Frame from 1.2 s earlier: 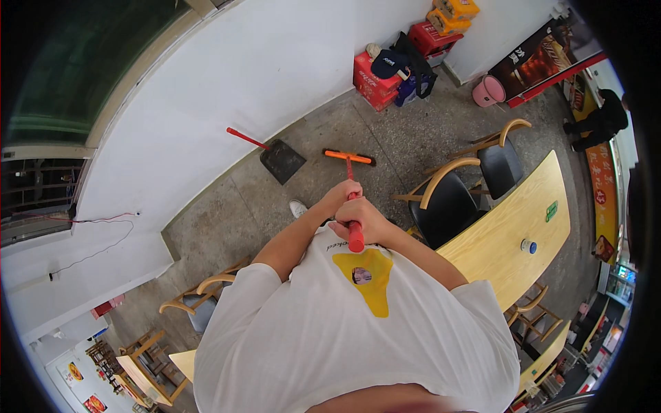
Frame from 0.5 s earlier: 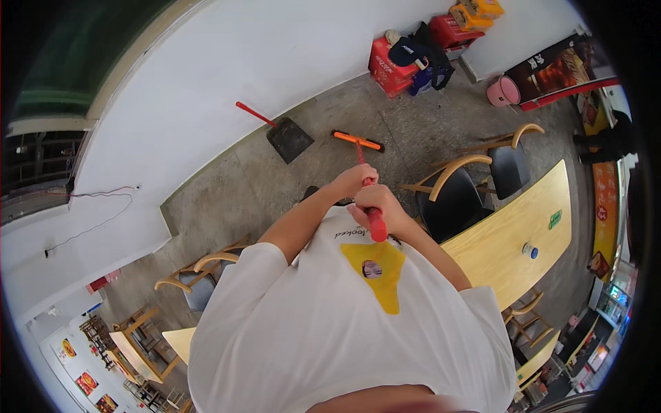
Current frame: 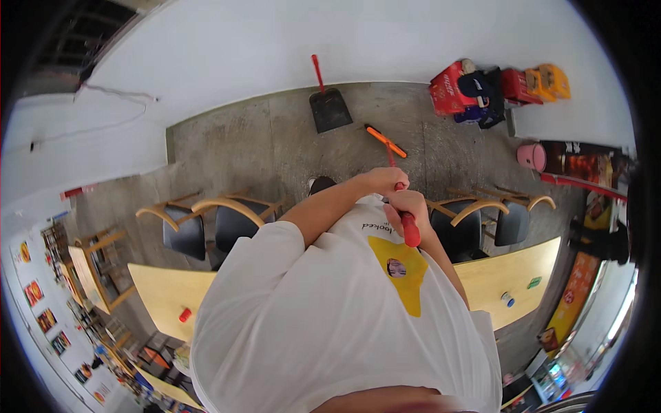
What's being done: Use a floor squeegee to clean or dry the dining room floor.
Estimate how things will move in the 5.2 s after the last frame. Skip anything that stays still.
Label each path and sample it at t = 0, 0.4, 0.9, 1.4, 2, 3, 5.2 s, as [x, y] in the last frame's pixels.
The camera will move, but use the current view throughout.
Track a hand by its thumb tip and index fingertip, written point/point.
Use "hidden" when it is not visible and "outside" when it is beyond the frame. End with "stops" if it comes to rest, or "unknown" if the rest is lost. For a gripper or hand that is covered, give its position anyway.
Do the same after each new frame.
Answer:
orange floor squeegee with red handle: [393, 168] [338, 165] [322, 168] [282, 185] [248, 191] [313, 173] [343, 68]
left hand: [399, 196]/[399, 190] [368, 197]/[367, 192] [353, 195]/[355, 188] [325, 195]/[326, 186] [293, 184]/[286, 174] [352, 187]/[357, 181] [265, 187]/[270, 188]
right hand: [388, 208]/[402, 214] [338, 215]/[353, 216] [313, 222]/[330, 210] [299, 230]/[308, 215] [287, 211]/[296, 208] [353, 199]/[363, 212] [424, 221]/[425, 223]

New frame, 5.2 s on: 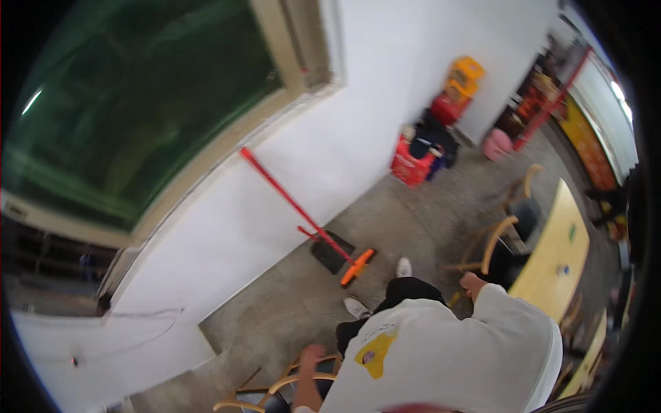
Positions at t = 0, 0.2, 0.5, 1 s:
left hand: [319, 351]/[324, 348] [265, 316]/[266, 316] [317, 269]/[317, 271] [440, 322]/[437, 320]
right hand: [459, 288]/[461, 289] [446, 296]/[443, 296] [436, 327]/[432, 327] [440, 396]/[437, 394]

